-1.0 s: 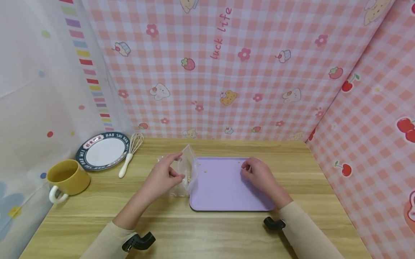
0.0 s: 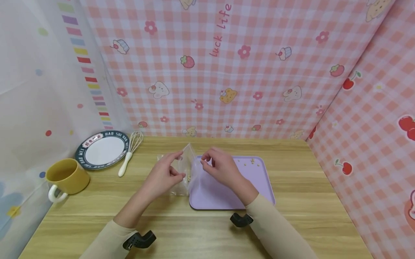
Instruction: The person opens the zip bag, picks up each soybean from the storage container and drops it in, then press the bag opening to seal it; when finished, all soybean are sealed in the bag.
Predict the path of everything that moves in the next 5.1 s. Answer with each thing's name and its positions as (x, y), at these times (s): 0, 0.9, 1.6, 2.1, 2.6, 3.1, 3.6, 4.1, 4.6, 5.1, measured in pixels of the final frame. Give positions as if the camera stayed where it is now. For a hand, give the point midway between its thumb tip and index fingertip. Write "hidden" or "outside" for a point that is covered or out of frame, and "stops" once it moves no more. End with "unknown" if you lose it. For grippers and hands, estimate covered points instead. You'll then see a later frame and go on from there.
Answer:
soybean: (201, 161) (189, 161) hidden hidden hidden hidden hidden hidden hidden hidden
soybean: (257, 165) (257, 165) (257, 165) (257, 165) (257, 165) (258, 164) (253, 161) (231, 158) (207, 162) (194, 165)
right hand: (202, 160) (190, 160) (212, 162) (245, 162) (256, 163) (256, 163) (252, 161) (231, 158) (208, 161) (195, 163)

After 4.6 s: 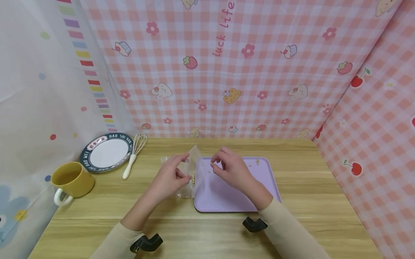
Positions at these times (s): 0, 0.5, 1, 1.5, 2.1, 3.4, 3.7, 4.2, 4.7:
soybean: (211, 164) (198, 168) hidden hidden hidden hidden hidden hidden hidden
soybean: (250, 166) (250, 166) (250, 166) hidden hidden (251, 165) (249, 165) (233, 162) (206, 162)
right hand: (212, 163) (199, 165) (202, 165) (218, 163) (241, 162) (249, 165) (247, 165) (232, 161) (206, 160)

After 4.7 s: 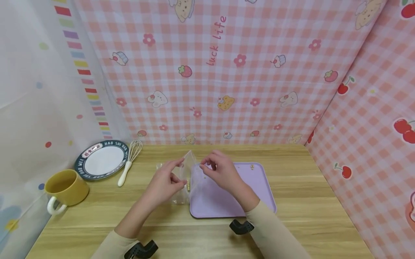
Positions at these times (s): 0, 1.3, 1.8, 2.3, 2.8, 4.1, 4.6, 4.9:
soybean: (205, 177) (205, 177) (205, 177) (205, 177) (204, 176) (198, 160) (186, 161) (185, 160)
right hand: (201, 164) (194, 163) (208, 171) (205, 175) (204, 175) (199, 159) (188, 160) (186, 160)

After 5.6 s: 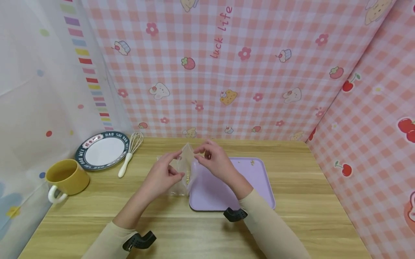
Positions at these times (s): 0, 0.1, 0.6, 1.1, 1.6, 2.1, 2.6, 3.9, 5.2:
soybean: (239, 162) (239, 162) (239, 162) (239, 162) (239, 162) (238, 161) (235, 162) (186, 161) hidden
right hand: (195, 154) (200, 154) (230, 159) (239, 162) (237, 162) (236, 161) (233, 163) (189, 160) (202, 161)

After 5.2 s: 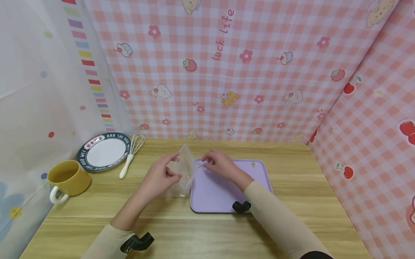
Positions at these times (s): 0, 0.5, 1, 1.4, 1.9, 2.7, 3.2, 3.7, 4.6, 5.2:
soybean: (199, 166) (199, 166) (199, 166) (199, 167) (199, 162) (196, 159) (187, 162) hidden hidden hidden
right hand: (203, 162) (198, 164) (199, 165) (199, 166) (200, 161) (197, 158) (189, 162) (189, 160) (204, 161) (201, 163)

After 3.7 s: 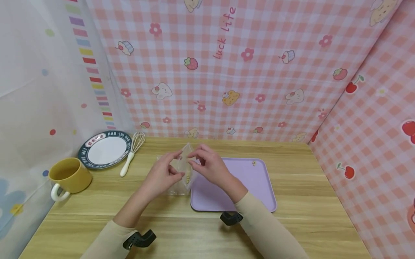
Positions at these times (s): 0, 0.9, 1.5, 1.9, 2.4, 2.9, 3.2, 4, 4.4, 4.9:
soybean: (200, 163) (200, 163) (200, 163) (200, 163) (202, 164) (202, 162) (203, 157) (190, 160) (186, 161) hidden
right hand: (189, 159) (204, 160) (202, 162) (201, 163) (201, 163) (202, 161) (204, 157) (191, 159) (187, 160) (187, 159)

